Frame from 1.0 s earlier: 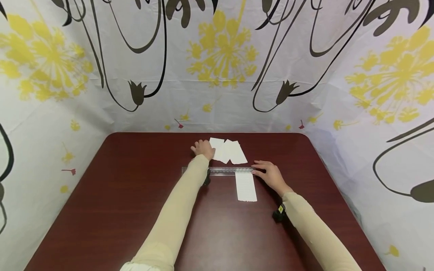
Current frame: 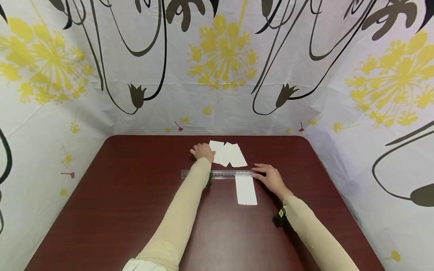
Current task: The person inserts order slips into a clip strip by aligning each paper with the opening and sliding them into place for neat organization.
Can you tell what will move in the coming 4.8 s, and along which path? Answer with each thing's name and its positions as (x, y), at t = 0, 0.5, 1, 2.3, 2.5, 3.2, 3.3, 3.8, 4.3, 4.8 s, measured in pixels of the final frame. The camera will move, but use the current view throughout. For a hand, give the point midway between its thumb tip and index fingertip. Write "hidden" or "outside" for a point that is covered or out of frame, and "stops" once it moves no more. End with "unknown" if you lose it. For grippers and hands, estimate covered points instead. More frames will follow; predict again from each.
white paper order slip: (216, 151) (215, 151) (215, 151) (214, 151) (215, 152) (214, 151) (214, 151) (213, 151) (212, 145) (212, 135)
left hand: (215, 151) (212, 152) (210, 152) (209, 152) (208, 151) (208, 151) (208, 151) (207, 152) (209, 144) (208, 135)

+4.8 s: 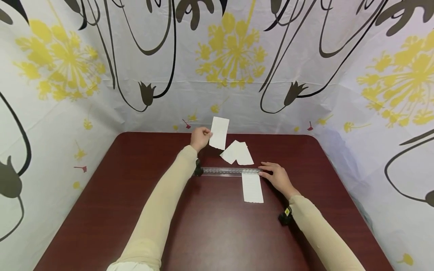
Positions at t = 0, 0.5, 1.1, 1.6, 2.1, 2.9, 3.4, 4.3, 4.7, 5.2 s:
white paper order slip: (219, 133) (216, 136) (207, 145) (196, 155) (188, 164) (176, 176) (178, 181) (182, 182) (185, 182) (187, 182)
left hand: (216, 133) (212, 137) (203, 145) (192, 155) (183, 164) (171, 177) (172, 181) (177, 182) (180, 181) (183, 181)

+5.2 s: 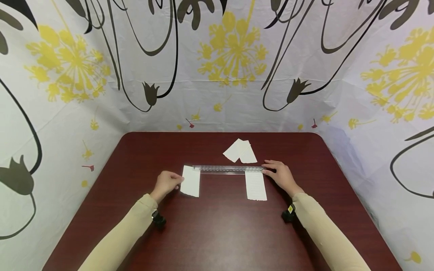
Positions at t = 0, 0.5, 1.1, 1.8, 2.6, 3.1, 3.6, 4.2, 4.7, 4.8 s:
white paper order slip: (191, 181) (192, 181) (192, 181) (193, 183) (193, 183) (197, 183) (201, 183) (207, 183) (213, 184) (214, 184)
left hand: (186, 179) (188, 180) (187, 180) (193, 177) (198, 190) (202, 190) (206, 190) (213, 190) (218, 190) (219, 190)

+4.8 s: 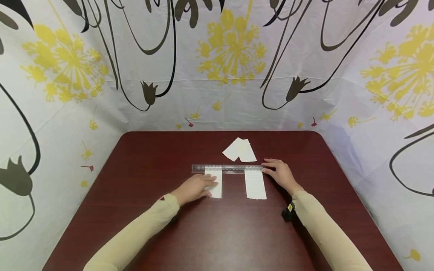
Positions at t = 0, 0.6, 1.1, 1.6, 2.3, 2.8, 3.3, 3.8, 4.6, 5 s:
white paper order slip: (213, 183) (220, 183) (226, 183) (229, 183) (234, 183) hidden hidden hidden (237, 183) (237, 183)
left hand: (219, 190) (226, 190) (231, 190) (235, 190) (240, 190) unknown

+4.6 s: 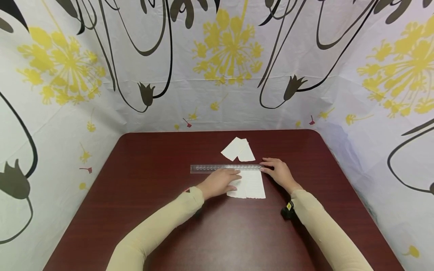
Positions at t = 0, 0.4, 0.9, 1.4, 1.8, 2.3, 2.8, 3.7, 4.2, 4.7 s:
left hand: (243, 184) (242, 174) (239, 158) (237, 148) (235, 146) stops

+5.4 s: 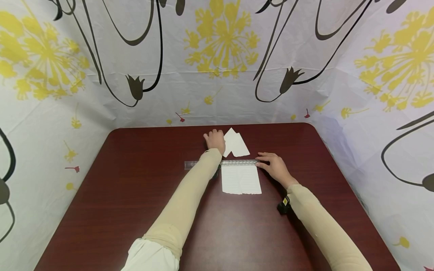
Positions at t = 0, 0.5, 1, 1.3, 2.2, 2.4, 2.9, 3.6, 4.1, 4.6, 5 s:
white paper order slip: (230, 142) (229, 141) (228, 138) (226, 139) (204, 142) (197, 143) (184, 148) (173, 156) (168, 167) (170, 174) (172, 178)
left hand: (227, 137) (227, 138) (225, 135) (224, 135) (200, 140) (194, 142) (181, 148) (169, 157) (165, 167) (166, 174) (168, 178)

